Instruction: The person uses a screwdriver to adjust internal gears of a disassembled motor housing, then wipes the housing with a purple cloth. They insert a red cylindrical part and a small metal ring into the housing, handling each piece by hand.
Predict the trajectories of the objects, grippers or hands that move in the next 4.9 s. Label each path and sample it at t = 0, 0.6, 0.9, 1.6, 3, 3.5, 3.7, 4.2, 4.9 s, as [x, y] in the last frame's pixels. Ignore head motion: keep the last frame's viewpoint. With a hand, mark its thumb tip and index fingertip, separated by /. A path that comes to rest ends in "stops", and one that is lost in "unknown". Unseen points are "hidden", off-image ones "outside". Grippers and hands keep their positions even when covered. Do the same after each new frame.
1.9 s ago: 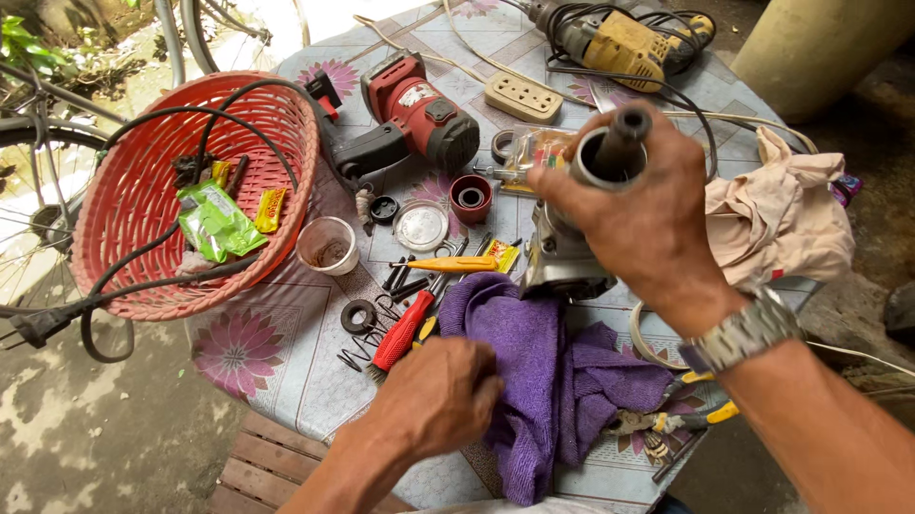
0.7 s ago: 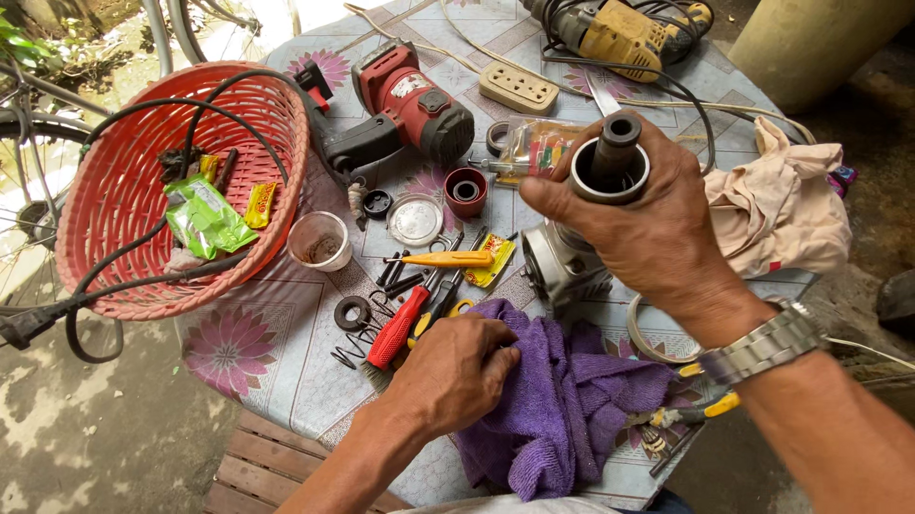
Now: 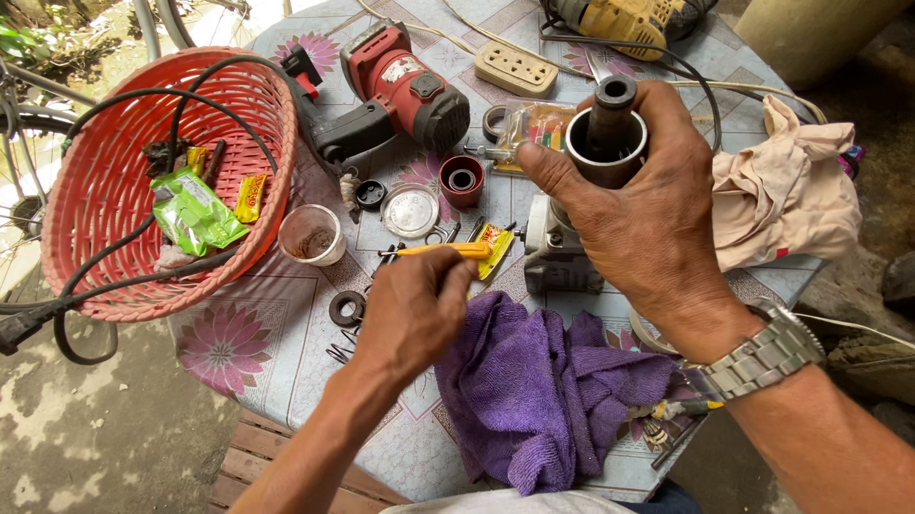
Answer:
red cylindrical sleeve: [460, 181] [480, 174] [474, 157] [483, 84] [461, 80] [536, 64] [610, 35] [642, 75] [618, 132]
grey metal motor housing: [568, 236] [587, 219] [585, 235] [573, 237] [565, 235] [565, 239] [563, 244] [567, 252] [557, 260]
left hand: [466, 268]/[470, 277] [470, 194]/[464, 158] [461, 158]/[456, 133] [421, 74]/[487, 75] [431, 84]/[505, 77] [476, 49]/[519, 63] [604, 65]/[570, 7] [612, 151]/[607, 35] [592, 191]/[583, 89]
right hand: [524, 153]/[577, 123] [555, 137]/[612, 78] [534, 139]/[575, 86] [537, 149]/[590, 76] [562, 176]/[589, 112] [565, 180]/[589, 119] [556, 175]/[581, 111] [529, 158]/[583, 76] [527, 193]/[587, 110]

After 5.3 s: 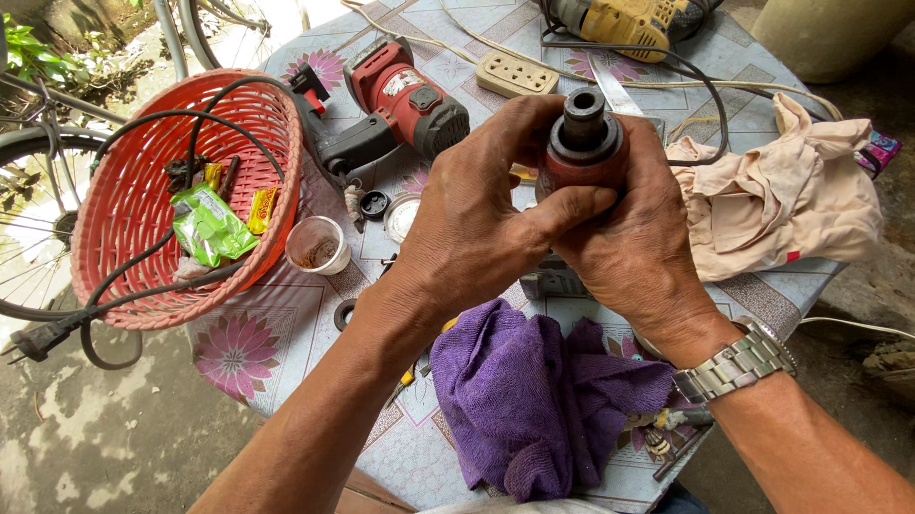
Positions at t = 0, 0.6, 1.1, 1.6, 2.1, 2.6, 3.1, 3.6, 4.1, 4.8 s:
red cylindrical sleeve: [585, 151] [591, 151] [595, 113] [591, 79] [587, 152] [586, 134] [584, 156] [591, 170] [588, 149] [582, 162]
left hand: [604, 201]/[582, 104] [598, 205]/[575, 106] [604, 171]/[583, 75] [607, 150]/[587, 48] [594, 204]/[572, 102] [591, 199]/[567, 108] [610, 180]/[575, 86] [591, 127]/[590, 83] [612, 195]/[589, 92] [485, 160]/[494, 145]
right hand: [523, 210]/[578, 135] [524, 207]/[579, 134] [522, 209]/[579, 122] [528, 213]/[560, 138] [523, 206]/[560, 136] [520, 218]/[562, 134] [530, 212]/[565, 153] [524, 209]/[565, 145] stops

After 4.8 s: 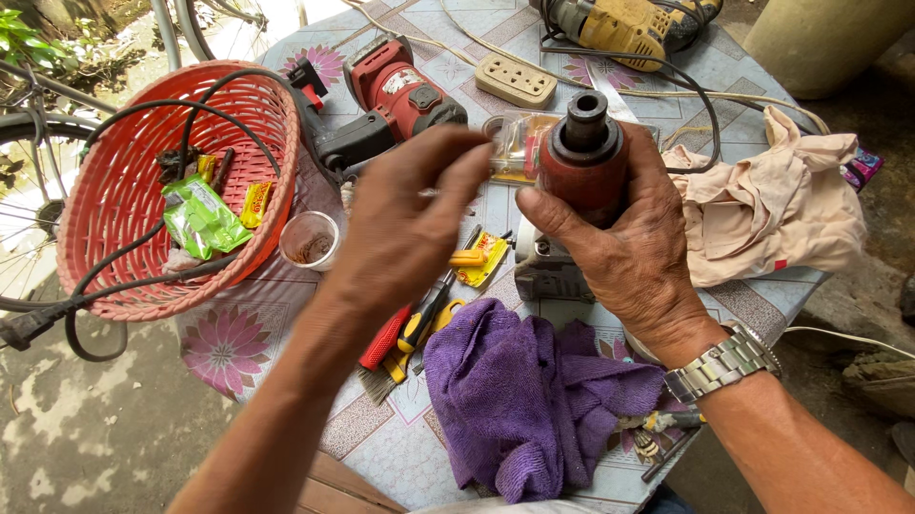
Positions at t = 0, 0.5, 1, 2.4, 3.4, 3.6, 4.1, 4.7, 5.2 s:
red cylindrical sleeve: [583, 166] [585, 166] [586, 162] [585, 168] [589, 132] [589, 128] stops
left hand: [488, 159]/[498, 145] [376, 225]/[384, 237] [361, 288]/[364, 285] [413, 250]/[408, 249] [420, 253]/[414, 249] [422, 256]/[418, 252] [421, 238]/[414, 247] [428, 214]/[429, 222] [440, 203]/[441, 218]
right hand: [526, 205]/[573, 149] [522, 201]/[573, 147] [525, 194]/[573, 152] [521, 204]/[575, 162] [516, 173]/[574, 115] [514, 173]/[574, 113] [521, 169]/[573, 112] [523, 170]/[579, 108] [520, 170]/[578, 102]

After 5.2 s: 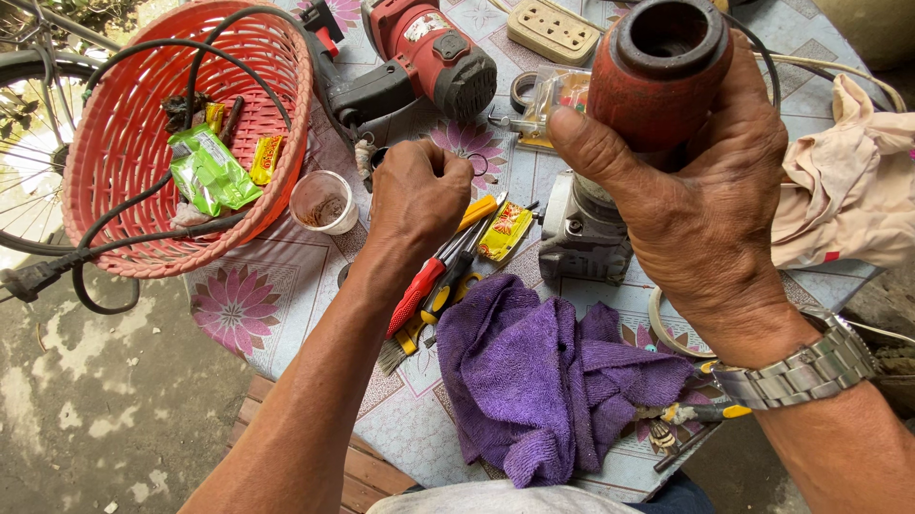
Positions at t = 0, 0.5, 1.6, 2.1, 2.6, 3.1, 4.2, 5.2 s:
red cylindrical sleeve: [659, 76] [656, 76] [641, 125] [631, 148] [643, 156] [643, 156] [643, 156] [640, 148]
grey metal motor housing: [588, 228] [587, 229] [582, 237] [601, 212] stops
small thin metal ring: [476, 164] [492, 157] [529, 74] [639, 44] [643, 72] [655, 61] [668, 71] [455, 141]
left hand: [457, 165]/[457, 181] [476, 154]/[470, 171] [512, 67]/[508, 97] [591, 31]/[578, 80] [622, 63]/[609, 97] [624, 60]/[619, 90] [619, 47]/[621, 67] [469, 70]/[490, 86]
right hand: [558, 130]/[634, 47] [557, 129]/[631, 50] [559, 168]/[612, 113] [679, 92]/[646, 61] [713, 55]/[662, 70] [695, 64]/[681, 106] [731, 57]/[678, 87] [701, 42]/[663, 50]

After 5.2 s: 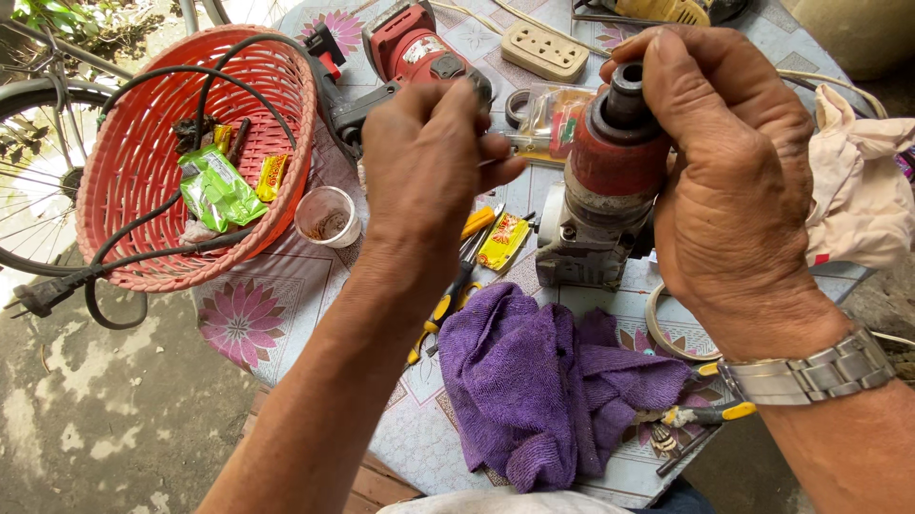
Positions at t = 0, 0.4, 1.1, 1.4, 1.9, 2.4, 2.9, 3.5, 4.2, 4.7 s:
red cylindrical sleeve: [620, 147] [607, 147] [629, 101] [624, 82] [583, 63] [543, 46] [565, 77] [476, 144] [518, 216] [438, 171]
grey metal motor housing: [596, 226] [596, 226] [596, 226] [596, 226] [596, 226] [596, 226] [592, 208] [599, 197] stops
small thin metal ring: [460, 145] [422, 161] [415, 231] [460, 197] [474, 204] [477, 188] stops
left hand: [464, 83]/[485, 97] [408, 156]/[413, 163] [404, 213]/[405, 206] [447, 192]/[454, 189] [460, 188]/[470, 182] [486, 78]/[500, 95] [540, 53]/[533, 32] [455, 116]/[450, 108] [506, 230]/[513, 185] [457, 172]/[426, 148]
right hand: [675, 50]/[641, 58] [641, 97]/[640, 54] [563, 149]/[617, 47] [555, 127]/[609, 27] [582, 46]/[584, 57] [525, 83]/[527, 58] [540, 118]/[538, 64] [547, 114]/[569, 88] [544, 158]/[559, 108] [543, 163]/[558, 116]

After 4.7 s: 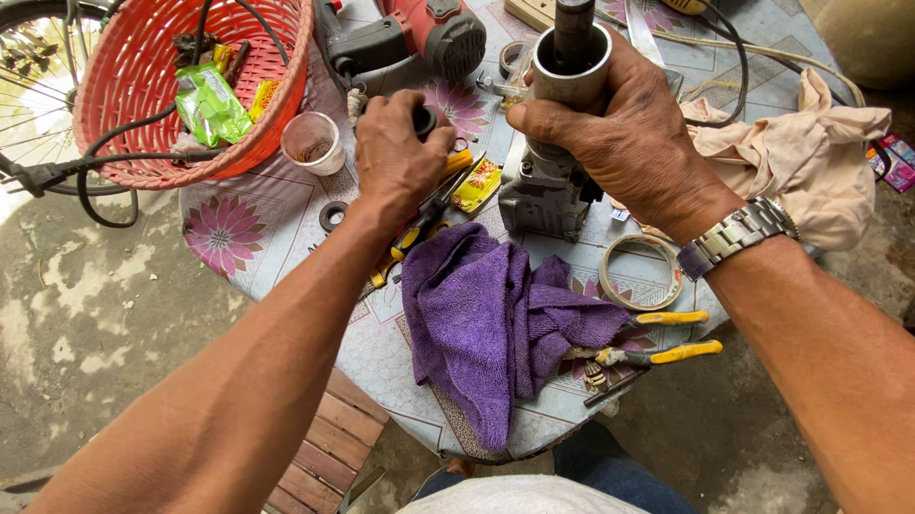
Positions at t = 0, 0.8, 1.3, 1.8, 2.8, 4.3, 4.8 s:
red cylindrical sleeve: [422, 121] [407, 125] [448, 120] [491, 113] [481, 136] stops
grey metal motor housing: [555, 157] [566, 137] [571, 141] [567, 154] [579, 156] stops
left hand: [448, 132]/[421, 106] [417, 134]/[403, 104] [463, 137]/[450, 93] [485, 125]/[490, 93] [370, 207]/[372, 207] [431, 159]/[434, 200] [403, 144]/[419, 180]
right hand: [513, 119]/[534, 77] [522, 151]/[558, 66] [532, 149]/[558, 78] [523, 158]/[550, 82] [478, 249]/[502, 254] [428, 195]/[426, 190] [439, 187]/[427, 185]

